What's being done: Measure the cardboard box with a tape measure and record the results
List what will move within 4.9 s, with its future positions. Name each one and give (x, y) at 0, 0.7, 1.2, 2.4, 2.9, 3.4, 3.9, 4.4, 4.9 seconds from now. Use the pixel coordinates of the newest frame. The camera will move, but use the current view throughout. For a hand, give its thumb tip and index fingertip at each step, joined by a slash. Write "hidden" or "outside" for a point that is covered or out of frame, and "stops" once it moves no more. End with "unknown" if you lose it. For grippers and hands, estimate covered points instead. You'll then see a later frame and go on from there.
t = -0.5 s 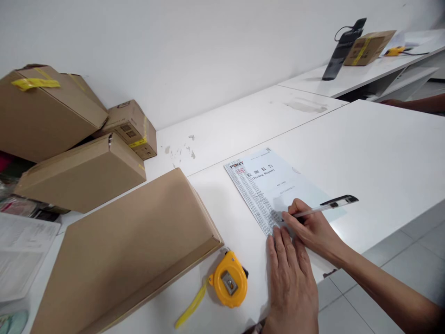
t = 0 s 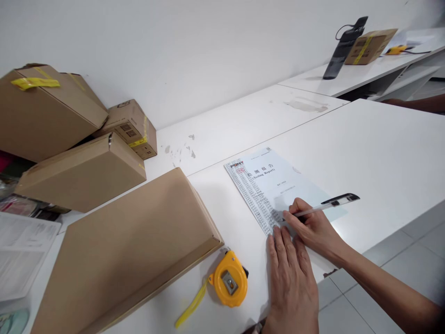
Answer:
yellow tape measure: (229, 281) (229, 281) (229, 281) (229, 281) (229, 281) (229, 281) (231, 280) outside outside
black and clear pen: (321, 208) (324, 208) (323, 207) (323, 207) (324, 207) (321, 232) (260, 283) stops
left hand: (306, 274)/(296, 235) (307, 271)/(296, 235) (307, 272)/(297, 235) (307, 273)/(296, 236) (309, 273)/(297, 236) (319, 283)/(302, 245) (241, 291)/(216, 258) outside/(161, 310) outside
right hand: (282, 211)/(295, 222) (285, 210)/(296, 220) (284, 210)/(296, 221) (286, 209)/(296, 219) (286, 209)/(298, 219) (289, 203)/(285, 203) (296, 219)/(289, 209) (231, 303)/(245, 311) (180, 195)/(204, 210)

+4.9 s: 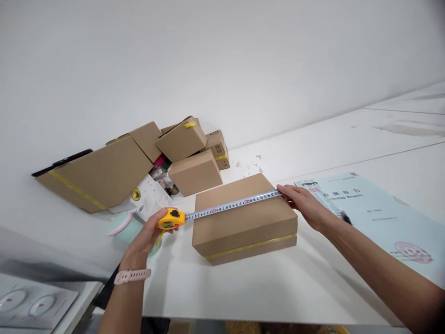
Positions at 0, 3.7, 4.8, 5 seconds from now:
yellow tape measure: (171, 220) (330, 330) (283, 272) (283, 272)
black and clear pen: (346, 218) (346, 218) outside (441, 238)
left hand: (171, 209)/(177, 212) outside/(298, 282) outside/(384, 284) outside/(398, 268)
right hand: (275, 183)/(287, 200) (371, 241)/(366, 238) (408, 220)/(415, 232) (400, 218)/(376, 221)

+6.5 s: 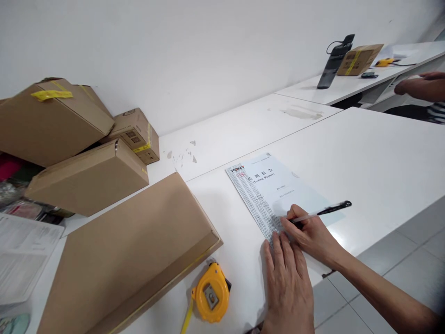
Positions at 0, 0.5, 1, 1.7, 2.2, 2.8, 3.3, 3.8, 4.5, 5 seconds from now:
black and clear pen: (317, 214) (317, 213) (316, 212) (317, 212) (317, 212) (317, 213) (318, 210) (319, 211) (318, 212) (331, 217)
right hand: (280, 219)/(294, 228) (282, 217)/(294, 227) (282, 218)/(294, 227) (282, 217)/(295, 227) (282, 216)/(294, 226) (282, 216)/(294, 226) (283, 216)/(294, 225) (285, 216)/(296, 225) (284, 216)/(295, 224) (286, 209)/(290, 214)

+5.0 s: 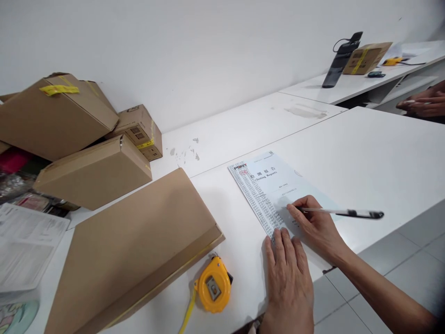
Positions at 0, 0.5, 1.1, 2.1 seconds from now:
yellow tape measure: (214, 287) (214, 287) (218, 305) outside
black and clear pen: (334, 212) (306, 235) outside outside
left hand: (304, 277)/(295, 239) (282, 297)/(279, 269) (223, 313)/(216, 279) outside/(17, 301)
right hand: (288, 206)/(292, 212) (296, 212)/(280, 193) (279, 230)/(272, 221) (188, 180)/(207, 196)

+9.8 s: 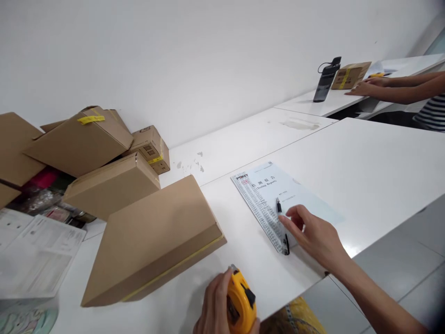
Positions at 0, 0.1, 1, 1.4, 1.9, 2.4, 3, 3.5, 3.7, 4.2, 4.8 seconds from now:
black and clear pen: (282, 227) (283, 229) (327, 223) (323, 214) stops
right hand: (279, 221)/(284, 226) (275, 216)/(280, 216) (286, 217)/(287, 223) (285, 215)/(295, 226) (286, 219)/(299, 230) (286, 220)/(300, 231) (286, 219)/(300, 230) stops

